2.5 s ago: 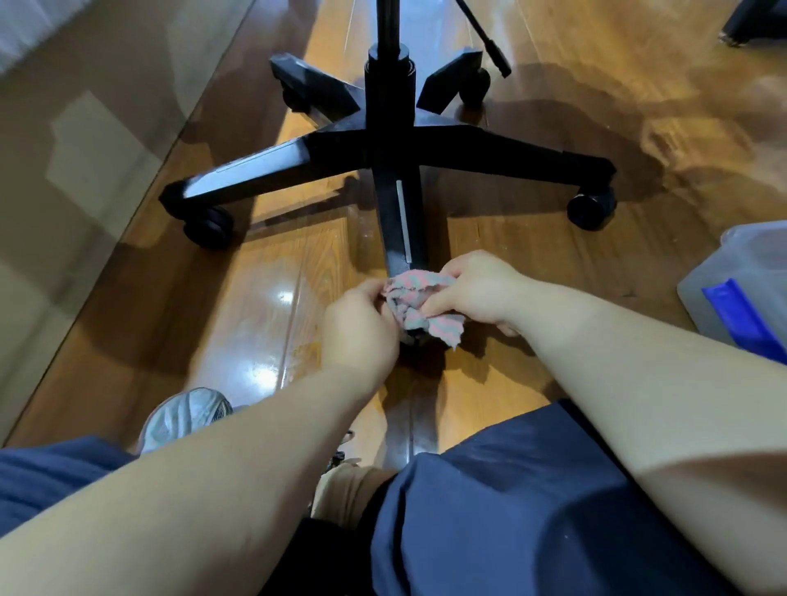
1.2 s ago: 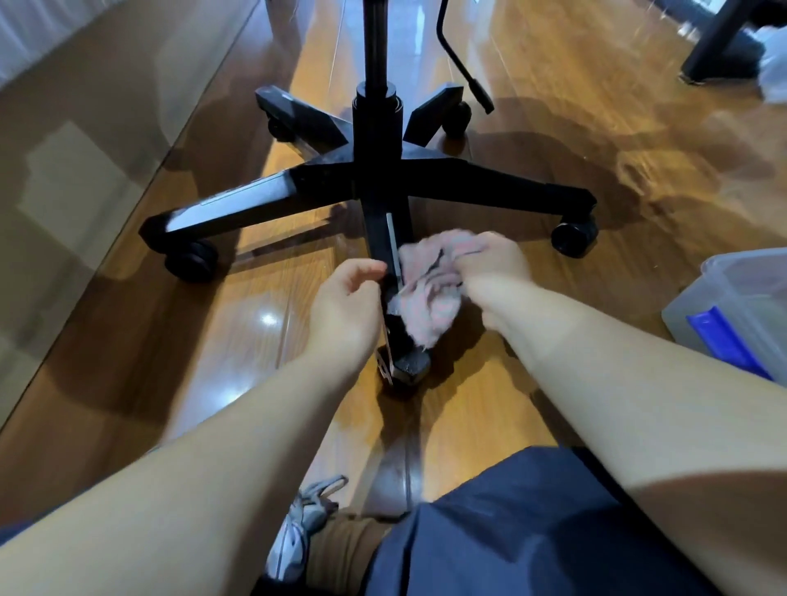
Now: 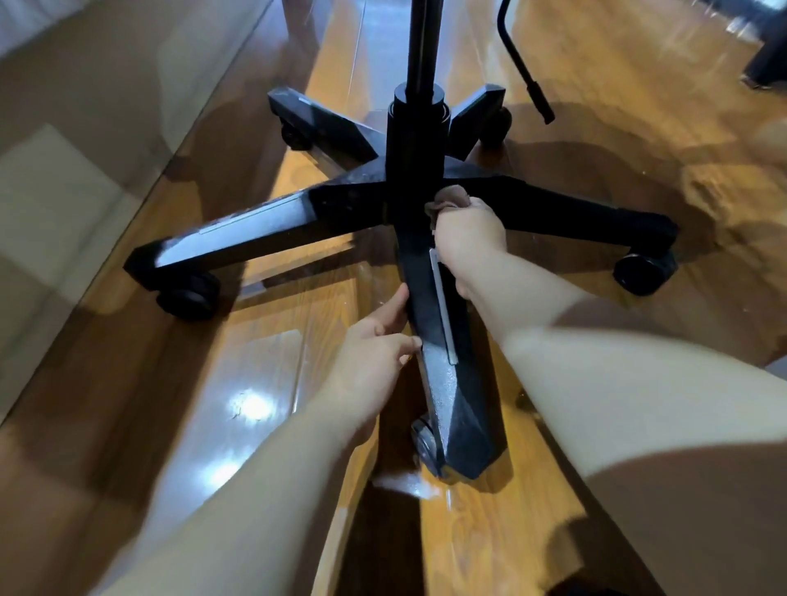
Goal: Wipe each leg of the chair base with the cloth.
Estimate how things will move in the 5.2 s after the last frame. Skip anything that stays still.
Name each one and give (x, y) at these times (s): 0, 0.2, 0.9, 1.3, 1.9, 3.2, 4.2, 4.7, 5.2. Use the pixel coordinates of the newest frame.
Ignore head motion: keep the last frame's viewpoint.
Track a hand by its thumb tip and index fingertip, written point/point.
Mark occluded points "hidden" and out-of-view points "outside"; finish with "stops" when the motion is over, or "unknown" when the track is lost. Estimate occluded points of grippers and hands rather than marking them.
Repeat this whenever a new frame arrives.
pink and grey cloth: (443, 206) (463, 338) (491, 453) (454, 423) (426, 316) (444, 236) (433, 204) (435, 206) (452, 233)
left hand: (409, 346)/(404, 281) (408, 350)/(405, 284) (518, 506)/(498, 407) (465, 477)/(465, 448) (431, 338)/(447, 327) (426, 249)/(435, 228) (411, 203)/(424, 184) (411, 210)/(420, 204) (453, 213)/(456, 230)
right hand: (448, 207)/(443, 200) (465, 305)/(448, 307) (464, 404)/(470, 414) (476, 380)/(478, 354) (476, 365)/(468, 366) (477, 263)/(443, 269) (473, 266)/(444, 267) (478, 268)/(442, 267) (523, 284)/(471, 293)

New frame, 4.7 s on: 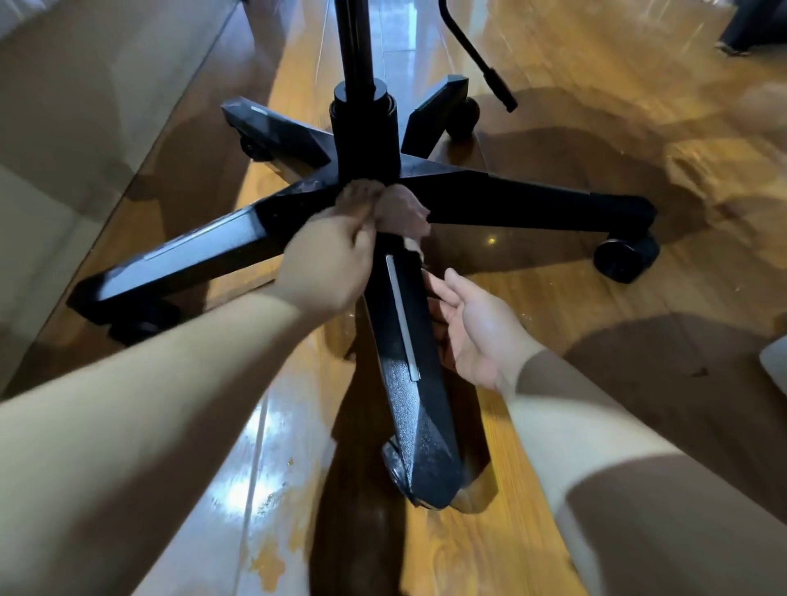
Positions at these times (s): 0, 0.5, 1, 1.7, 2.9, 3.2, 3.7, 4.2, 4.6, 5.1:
pink and grey cloth: (391, 210) (413, 237) (450, 485) (390, 265) (446, 281) (434, 250) (469, 338) (458, 319) (458, 348) (489, 451)
left hand: (365, 217)/(376, 209) (409, 216)/(418, 233) (471, 516)/(512, 483) (371, 254)/(357, 222) (392, 292)/(367, 235) (398, 296)/(372, 240) (395, 295)/(372, 239) (394, 295)/(371, 240) (411, 323)/(391, 262) (413, 325)/(392, 264)
right hand: (445, 271)/(408, 273) (498, 283)/(445, 297) (502, 337)/(473, 359) (402, 250)/(382, 228) (424, 277)/(432, 275) (424, 234)/(422, 244) (448, 328)/(440, 315) (439, 312)/(442, 293) (452, 353)/(444, 328) (510, 455)/(481, 428)

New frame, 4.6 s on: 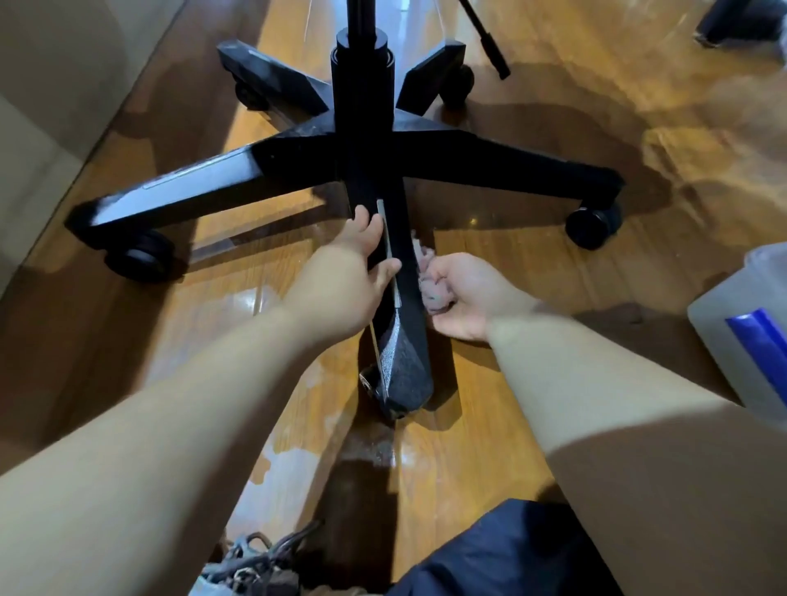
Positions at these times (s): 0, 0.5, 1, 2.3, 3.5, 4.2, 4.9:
pink and grey cloth: (432, 283) (451, 362) (456, 326) (341, 219) (349, 314) (356, 348) (355, 340)
left hand: (391, 255)/(376, 201) (392, 256)/(377, 203) (401, 253)/(400, 239) (342, 208)/(368, 207) (353, 293)/(368, 290) (348, 336)/(359, 346) (349, 357)/(363, 353)
right hand: (426, 288)/(420, 264) (468, 364)/(446, 343) (475, 330)/(451, 321) (385, 214)/(391, 171) (385, 212)/(387, 175) (386, 243)/(392, 198) (435, 336)/(416, 307)

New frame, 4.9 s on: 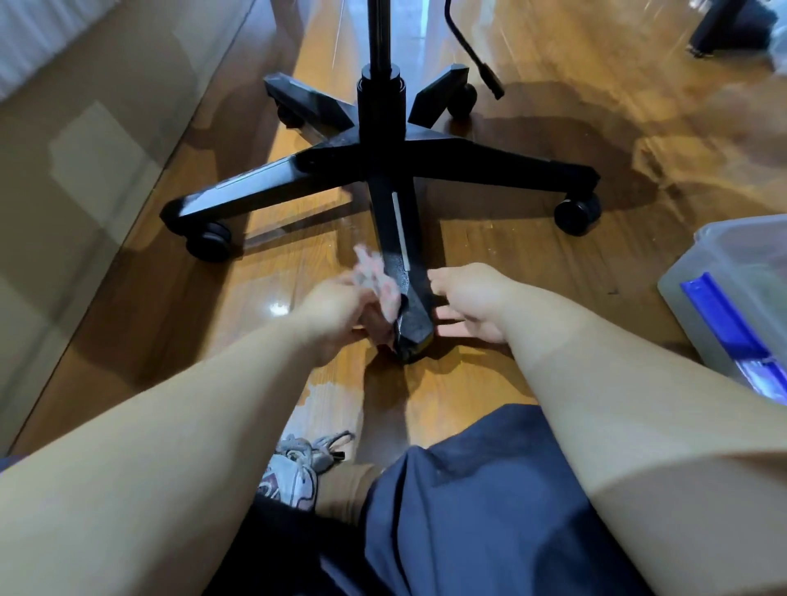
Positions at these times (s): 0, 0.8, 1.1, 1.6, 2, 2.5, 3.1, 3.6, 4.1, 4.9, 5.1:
pink and grey cloth: (375, 290) (389, 299) (435, 303) (412, 319) (403, 296) (404, 315) (407, 325) (382, 331) (375, 329) (351, 319) (346, 359)
black wheeled office chair: (384, 150) (384, 150) (384, 150) (384, 150) (360, 141) (345, 130) (338, 133) stops
left hand: (370, 303)/(380, 299) (380, 299)/(376, 268) (370, 315)/(382, 291) (410, 354)/(403, 309) (397, 341)/(378, 295) (380, 337)/(378, 314) (378, 334)/(380, 300) (353, 329)/(351, 329) (376, 331)/(371, 321) (349, 307)/(359, 316) (328, 357)/(333, 355)
right hand: (435, 289)/(421, 271) (393, 306)/(395, 300) (488, 275)/(492, 254) (390, 339)/(411, 307) (387, 317)/(399, 290) (408, 327)/(403, 321) (409, 314)/(421, 308) (391, 335)/(382, 333) (393, 328)/(390, 316) (414, 316)/(393, 297) (412, 312)/(390, 297)

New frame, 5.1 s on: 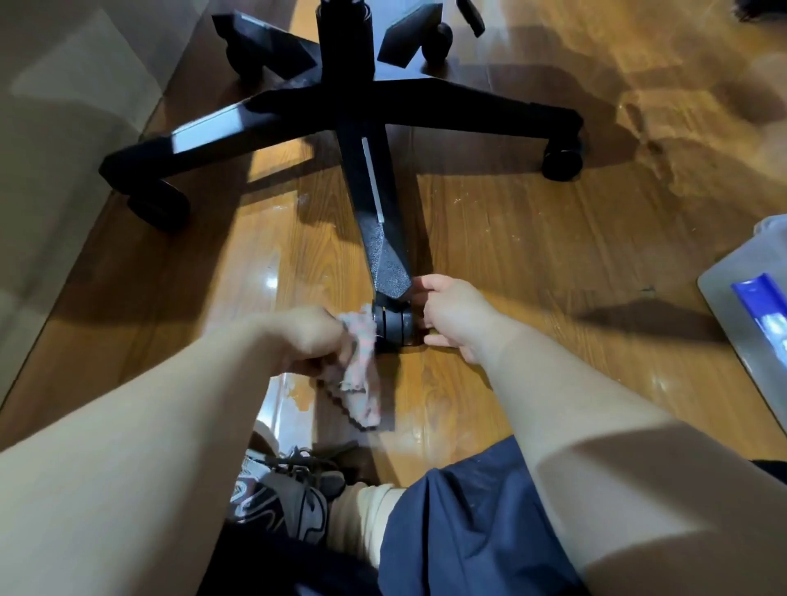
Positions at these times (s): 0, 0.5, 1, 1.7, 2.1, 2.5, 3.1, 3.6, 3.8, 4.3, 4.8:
pink and grey cloth: (357, 362) (424, 334) (433, 334) (464, 313) (388, 190) (397, 194) (492, 224) (542, 211) (478, 253) (471, 254) (405, 176)
black wheeled office chair: (349, 96) (349, 96) (349, 96) (362, 97) (360, 96) (366, 96) (386, 126) (394, 120) (411, 126) (408, 120) (408, 120)
left hand: (336, 360)/(342, 359) (367, 345)/(365, 323) (383, 348)/(374, 298) (373, 330)/(393, 309) (367, 299)/(391, 301) (354, 266)/(379, 265) (324, 227)/(289, 176) (378, 277)/(339, 272) (447, 289)/(398, 280) (388, 216)/(387, 225) (397, 216)/(400, 203)
right hand: (430, 309)/(404, 290) (439, 297)/(439, 291) (457, 313)/(442, 317) (454, 282)/(449, 292) (352, 212)/(404, 181) (377, 227)/(411, 184) (466, 261)/(494, 176) (477, 215)/(473, 188) (484, 219)/(471, 214) (462, 228)/(453, 231) (422, 185)/(405, 151)

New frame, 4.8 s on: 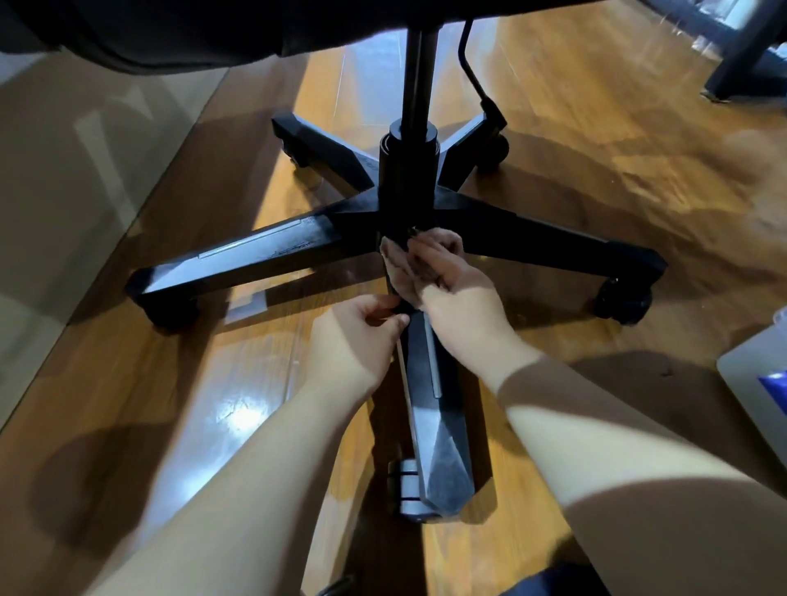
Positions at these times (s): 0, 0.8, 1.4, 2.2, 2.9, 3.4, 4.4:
pink and grey cloth: (408, 268) (411, 236) (395, 249) (428, 257) (429, 253) (414, 336) (400, 331)
left hand: (400, 309)/(402, 293) (405, 313)/(402, 295) (414, 332)/(417, 306) (423, 321)/(417, 292) (449, 334)/(420, 290) (385, 347)/(378, 294) (377, 368)/(403, 344)
right hand: (426, 278)/(408, 242) (390, 274)/(383, 266) (426, 244)/(408, 228) (461, 270)/(441, 247) (449, 234)/(436, 239) (437, 333)/(424, 342) (417, 330)/(409, 339)

